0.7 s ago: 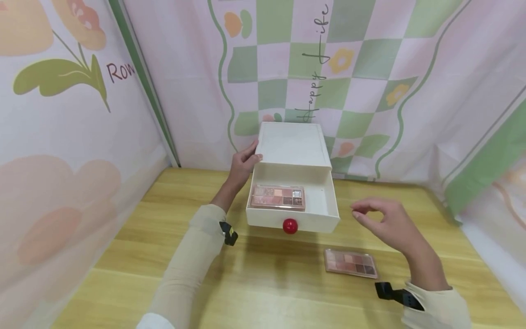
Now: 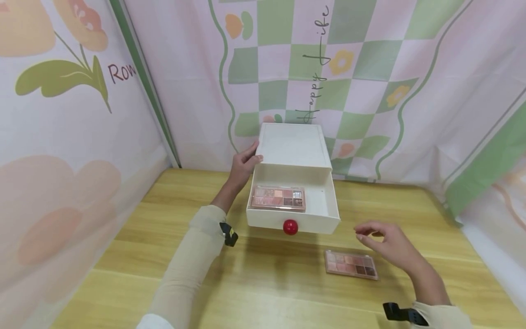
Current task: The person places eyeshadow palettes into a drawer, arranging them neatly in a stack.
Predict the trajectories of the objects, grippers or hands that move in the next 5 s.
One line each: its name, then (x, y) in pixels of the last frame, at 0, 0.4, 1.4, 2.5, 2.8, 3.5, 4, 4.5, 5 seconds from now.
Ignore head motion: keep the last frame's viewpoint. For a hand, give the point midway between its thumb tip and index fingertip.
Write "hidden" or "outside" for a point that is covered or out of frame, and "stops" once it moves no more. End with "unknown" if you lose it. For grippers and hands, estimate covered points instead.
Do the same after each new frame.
pink eyeshadow palette: (352, 264) (352, 264) (351, 263) (351, 264) (351, 264) (354, 258) (362, 252) (380, 238) (386, 220)
right hand: (367, 234) (371, 245) (370, 267) (371, 268) (371, 267) (376, 263) (387, 256) (407, 242) (415, 225)

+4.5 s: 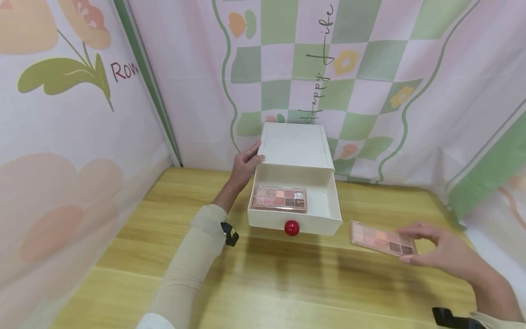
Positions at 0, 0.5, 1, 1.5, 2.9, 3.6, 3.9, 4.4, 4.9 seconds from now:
pink eyeshadow palette: (383, 240) (390, 223) (386, 211) (373, 202) (310, 190) (297, 190) (291, 191) (286, 192) (284, 193)
right hand: (410, 244) (418, 227) (415, 217) (402, 208) (336, 193) (322, 193) (316, 194) (312, 194) (309, 195)

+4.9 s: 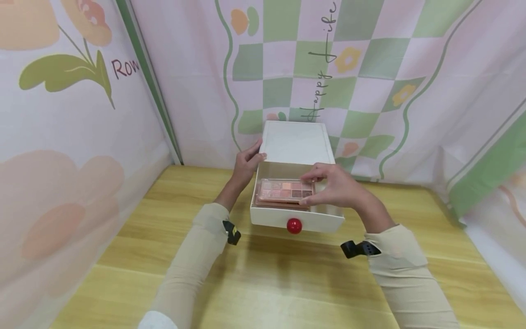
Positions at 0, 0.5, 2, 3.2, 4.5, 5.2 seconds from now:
right hand: (311, 193) (309, 194) (312, 192) (348, 202) (301, 233) (302, 219)

